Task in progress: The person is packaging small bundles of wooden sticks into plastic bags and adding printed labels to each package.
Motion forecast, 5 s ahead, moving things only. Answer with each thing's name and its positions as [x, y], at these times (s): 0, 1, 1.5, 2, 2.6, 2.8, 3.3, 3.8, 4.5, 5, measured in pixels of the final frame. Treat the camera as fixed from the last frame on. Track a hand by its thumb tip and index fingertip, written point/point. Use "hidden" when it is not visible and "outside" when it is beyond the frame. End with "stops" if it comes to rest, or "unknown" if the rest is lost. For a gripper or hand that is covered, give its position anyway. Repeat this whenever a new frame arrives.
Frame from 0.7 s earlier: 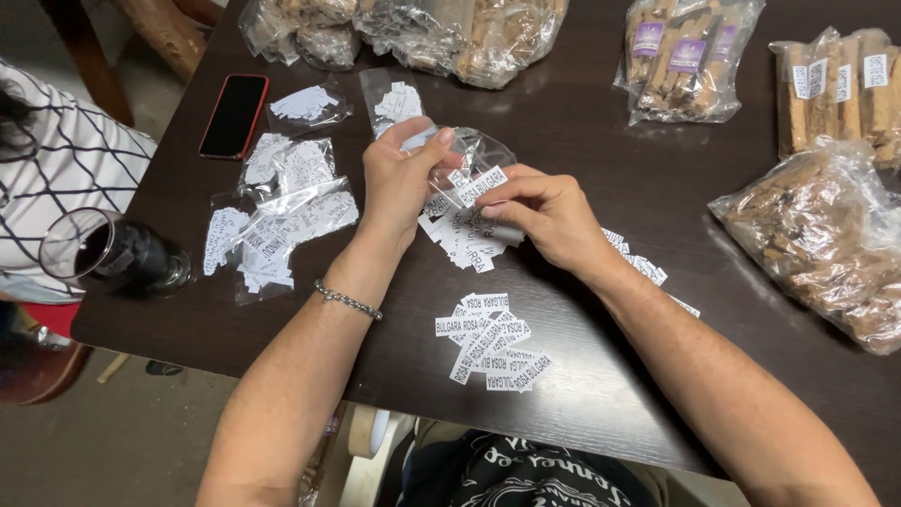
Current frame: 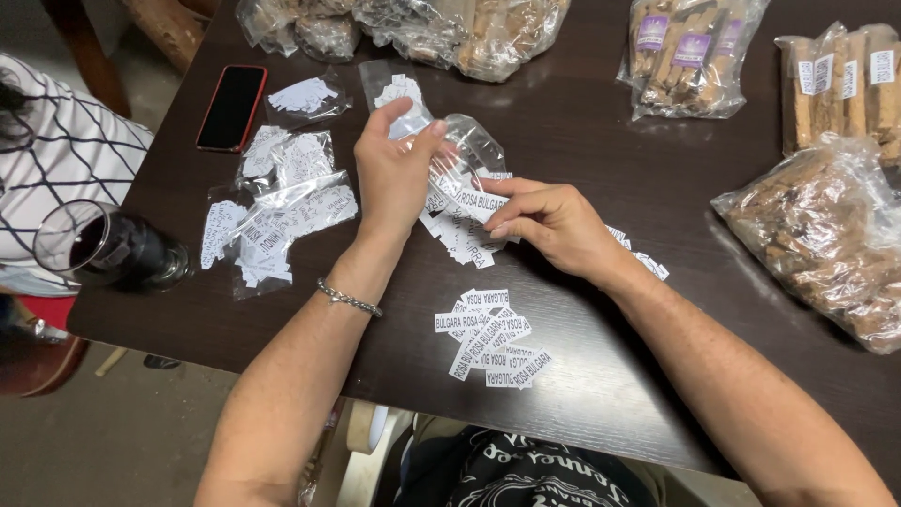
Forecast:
clear plastic bag: [465, 146] [455, 80] [461, 117] [432, 127] [451, 115] [459, 115] [478, 121] [492, 132] [476, 125] [476, 128]
bunch of mixed white printed labels: [465, 214] [475, 229] stops
left hand: [439, 125]/[409, 103] [442, 111]/[404, 66] [442, 129]/[411, 99] [416, 135]/[384, 119] [436, 137]/[398, 111] [446, 140]/[408, 112] [460, 155]/[414, 105] [479, 160]/[430, 111] [474, 158]/[428, 119] [474, 162]/[424, 124]
right hand: [490, 231]/[485, 226] [502, 198]/[508, 191] [498, 194]/[504, 198] [514, 205]/[516, 220] [502, 195]/[503, 186] [498, 193]/[494, 177] [505, 187]/[496, 170] [512, 187]/[498, 179] [503, 205]/[495, 201] [486, 224]/[485, 214]

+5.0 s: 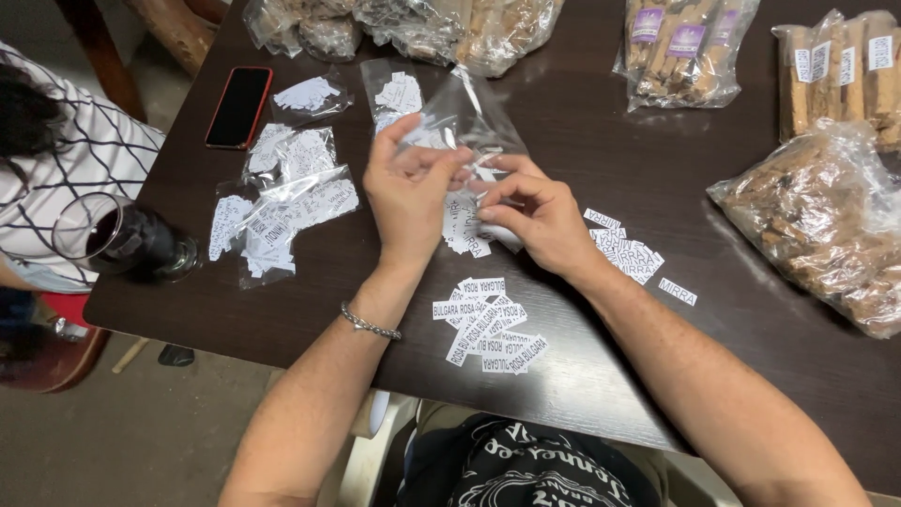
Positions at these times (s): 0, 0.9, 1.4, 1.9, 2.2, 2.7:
clear plastic bag: [472, 121] [491, 119] [587, 86] stops
bunch of mixed white printed labels: [467, 223] [467, 223] [509, 202] [489, 193] [504, 203] [504, 203]
white MIRRA label: hidden hidden [506, 170] [551, 146] [551, 146] [628, 207]
left hand: [469, 152]/[420, 116] [478, 142]/[432, 108] [482, 173]/[504, 137] [559, 198]/[608, 149] [487, 139]/[512, 93] [574, 231]/[628, 180]
right hand: [481, 214]/[481, 203] [712, 187]/[710, 174] [711, 210]/[711, 189] [717, 213]/[716, 190] [709, 216]/[706, 193] [701, 219]/[700, 193]

